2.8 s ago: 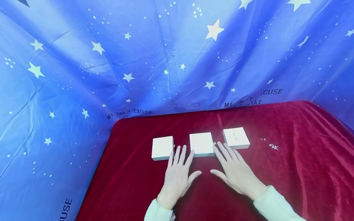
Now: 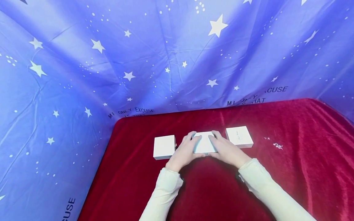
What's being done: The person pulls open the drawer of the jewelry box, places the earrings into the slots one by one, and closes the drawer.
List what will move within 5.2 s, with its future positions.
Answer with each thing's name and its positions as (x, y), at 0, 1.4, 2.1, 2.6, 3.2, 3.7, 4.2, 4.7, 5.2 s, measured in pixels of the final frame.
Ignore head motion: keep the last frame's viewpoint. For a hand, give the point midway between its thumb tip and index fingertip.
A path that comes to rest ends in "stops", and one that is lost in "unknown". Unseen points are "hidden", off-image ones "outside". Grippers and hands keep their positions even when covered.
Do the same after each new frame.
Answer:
white square jewelry box: (204, 143) (205, 147) (210, 160) (210, 165) stops
left hand: (209, 146) (209, 150) (214, 163) (213, 168) stops
right hand: (213, 145) (214, 150) (219, 162) (219, 168) (219, 168) (225, 159) (229, 158) (226, 163) (227, 163)

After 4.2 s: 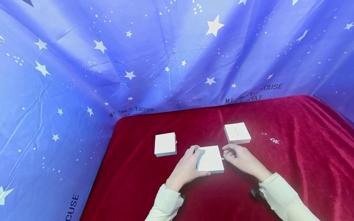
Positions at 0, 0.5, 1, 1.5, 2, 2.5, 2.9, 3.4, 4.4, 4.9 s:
right hand: (228, 153) (225, 158) (225, 158) (226, 161) (227, 162) (231, 161) (236, 161) (242, 160) (245, 160) (246, 156)

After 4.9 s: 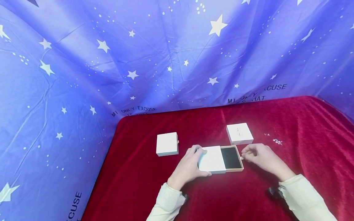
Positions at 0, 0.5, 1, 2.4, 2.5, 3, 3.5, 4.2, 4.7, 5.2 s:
right hand: (248, 157) (260, 148) (274, 143) (287, 145) (287, 144) (288, 143) (290, 142) (285, 137) (280, 137) (276, 139)

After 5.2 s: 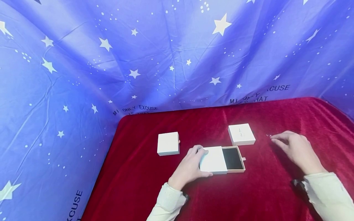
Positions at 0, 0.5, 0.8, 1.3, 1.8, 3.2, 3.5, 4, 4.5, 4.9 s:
small silver earring: (272, 139) (269, 138) (268, 139) (258, 141) (247, 145) (230, 155) (230, 156) hidden hidden hidden
right hand: (279, 140) (276, 140) (274, 140) (265, 142) (253, 147) (236, 157) (236, 158) (236, 160) stops

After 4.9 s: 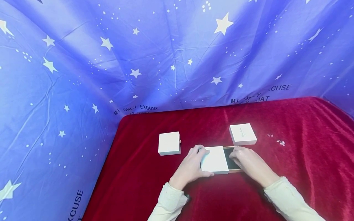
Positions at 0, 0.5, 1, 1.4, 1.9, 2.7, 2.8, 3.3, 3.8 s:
right hand: (239, 162) (239, 162) (244, 162) (244, 161) (245, 156) (271, 144) (273, 143) (277, 141) (280, 140)

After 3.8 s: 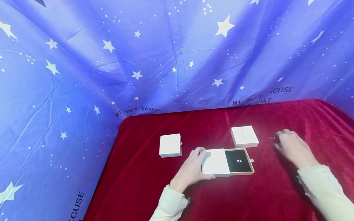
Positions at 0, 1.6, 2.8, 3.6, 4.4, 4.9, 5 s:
small silver earring: hidden hidden (277, 141) (263, 142) (246, 151) (236, 158) (235, 158)
right hand: (283, 143) (287, 149) (283, 143) (269, 144) (252, 154) (243, 160) (241, 161)

